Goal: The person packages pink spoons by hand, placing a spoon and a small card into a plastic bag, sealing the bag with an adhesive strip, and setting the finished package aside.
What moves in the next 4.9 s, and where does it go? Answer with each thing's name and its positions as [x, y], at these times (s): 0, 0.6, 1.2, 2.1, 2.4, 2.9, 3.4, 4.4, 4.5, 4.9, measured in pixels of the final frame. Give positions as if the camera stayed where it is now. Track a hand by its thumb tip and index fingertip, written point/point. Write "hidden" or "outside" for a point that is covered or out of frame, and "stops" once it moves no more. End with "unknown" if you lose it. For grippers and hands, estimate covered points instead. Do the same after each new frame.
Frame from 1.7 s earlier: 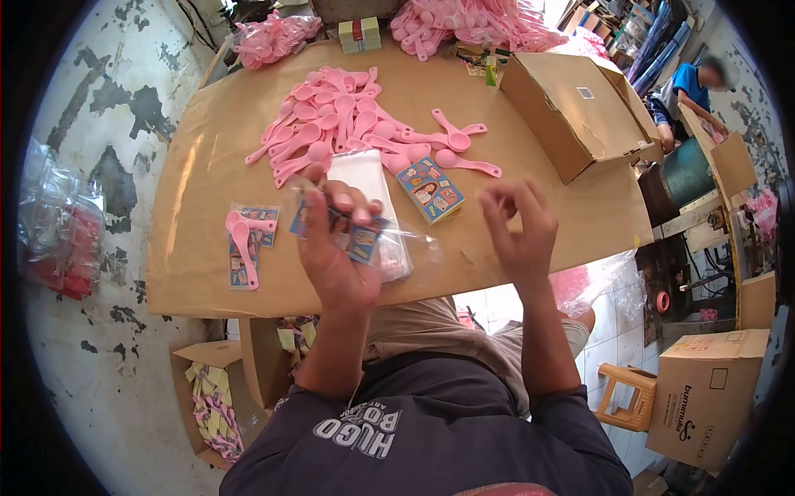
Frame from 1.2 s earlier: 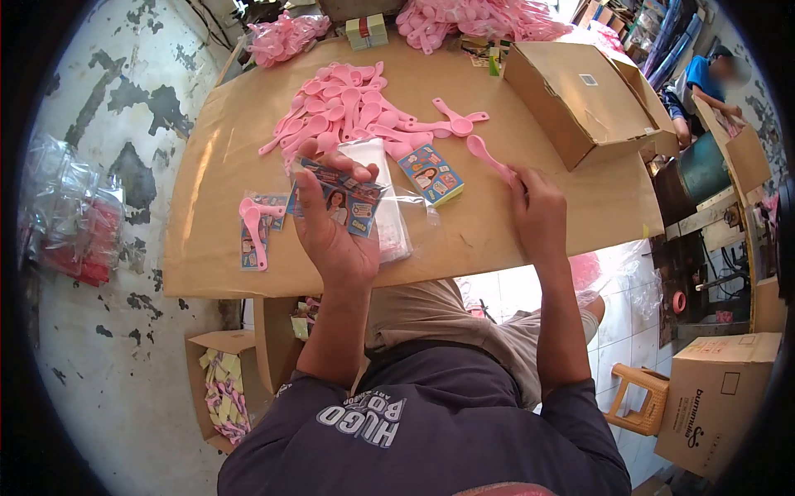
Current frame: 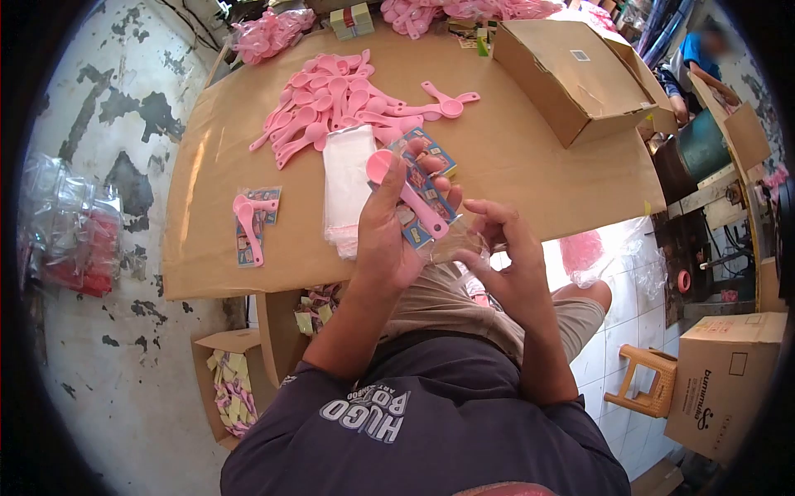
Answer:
clear bag with blue picture card: [420, 208] [505, 219] [481, 249] [463, 246] [460, 233] [505, 244] [498, 254] [497, 272] [497, 276] [445, 245]
pink plastic spoon: [406, 193] [547, 208] [509, 229] [476, 223] [467, 202] [524, 221] [514, 230] [507, 241] [504, 241] [444, 235]
left hand: [380, 158]/[416, 141] [435, 164]/[483, 156] [508, 235]/[506, 178] [475, 231]/[478, 198] [464, 204]/[470, 183] [522, 226]/[524, 207] [505, 235]/[509, 218] [476, 242]/[483, 238] [482, 247]/[487, 236] [425, 252]/[433, 219]
right hand: [465, 245]/[481, 198] [509, 237]/[529, 194] [546, 212]/[564, 188] [665, 311]/[670, 308] [650, 346]/[647, 332] [556, 267]/[563, 234] [544, 230]/[535, 229] [546, 253]/[539, 247] [538, 255]/[532, 245] [478, 236]/[484, 206]

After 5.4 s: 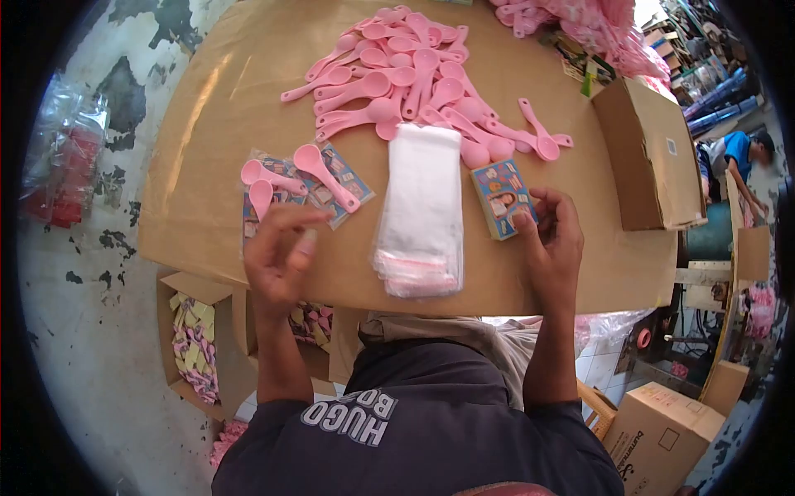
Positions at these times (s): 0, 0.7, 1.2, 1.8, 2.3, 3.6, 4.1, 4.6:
blue picture card: [503, 197] [503, 197] [503, 197] [515, 194] [528, 199] [531, 196] [543, 198] [558, 207]
clear plastic bag: [422, 208] [422, 208] [422, 208] [422, 208] [422, 208] [422, 208] [455, 221] [451, 212]
left hand: [307, 237]/[315, 211] [377, 227]/[355, 226] [371, 234]/[352, 230] [369, 234]/[354, 215] [349, 208]/[344, 197] [422, 187]/[389, 190] [457, 200]/[423, 193] [424, 203]/[403, 207]
right hand: [515, 211]/[534, 195] [511, 212]/[534, 202] [516, 207]/[539, 199] [524, 208]/[545, 211] [549, 214]/[554, 218] [547, 213]/[550, 223] [554, 211]/[553, 226] [572, 221]/[557, 219]

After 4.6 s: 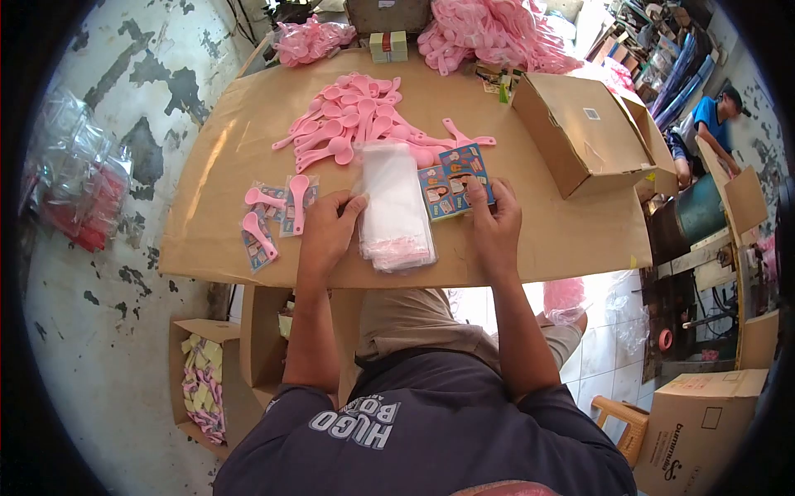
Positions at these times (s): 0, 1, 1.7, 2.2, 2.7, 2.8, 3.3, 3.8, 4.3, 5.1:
blue picture card: [467, 176] [436, 198] [444, 237] [439, 203] [432, 225] [430, 224] [387, 212] [334, 227] [330, 226] [329, 220]
clear plastic bag: [391, 205] [318, 199] [421, 218] [455, 218] [442, 234] [440, 233] [391, 217] [344, 233] [335, 229] [341, 223]
pink plastic spoon: [443, 143] [443, 143] [443, 143] [443, 143] [443, 143] [443, 143] [443, 143] [451, 146] [480, 160] [512, 170]
pink plastic spoon: [477, 141] [477, 141] [477, 141] [477, 141] [477, 141] [477, 141] [477, 141] [482, 157] [488, 176] [486, 165]
left hand: [366, 196]/[355, 205] [311, 177]/[311, 166] [419, 196]/[425, 178] [457, 209]/[457, 182] [427, 187]/[417, 136] [428, 191]/[421, 139] [378, 178]/[390, 151] [313, 190]/[323, 169] [306, 188]/[318, 172] [308, 185]/[321, 168]
right hand: [473, 178]/[470, 186] [441, 209]/[434, 206] [455, 248]/[453, 242] [471, 215]/[472, 205] [452, 238]/[452, 239] [451, 238]/[455, 240] [451, 241]/[465, 231] [466, 145]/[448, 131] [485, 162]/[492, 154] [524, 183]/[531, 181]

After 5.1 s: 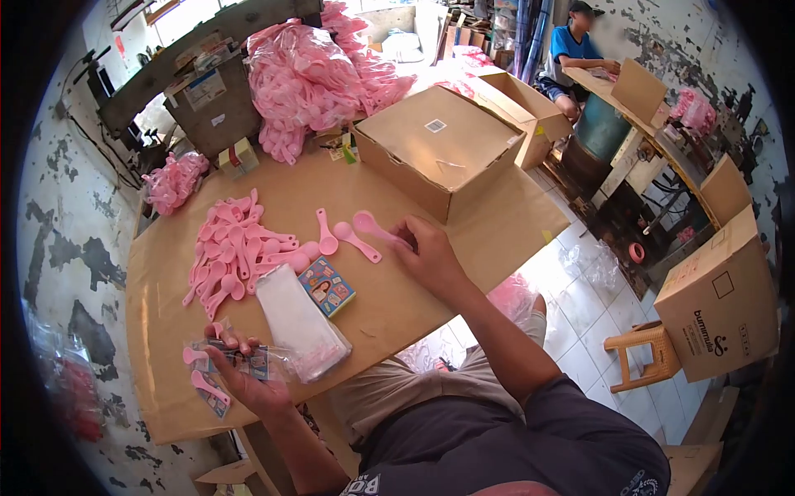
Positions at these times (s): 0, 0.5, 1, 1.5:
blue picture card: [245, 361] [229, 341] [263, 340] [311, 336]
clear plastic bag: [252, 362] [233, 341] [275, 340] [317, 338]
pink plastic spoon: [378, 231] [364, 266] [318, 336] [295, 331]
left hand: [209, 346]/[214, 324] [189, 339]/[195, 310] [222, 330]/[237, 288] [273, 317]/[294, 281]
right hand: [391, 240]/[398, 232] [384, 287]/[382, 272] [363, 345]/[352, 328] [352, 343]/[362, 311]

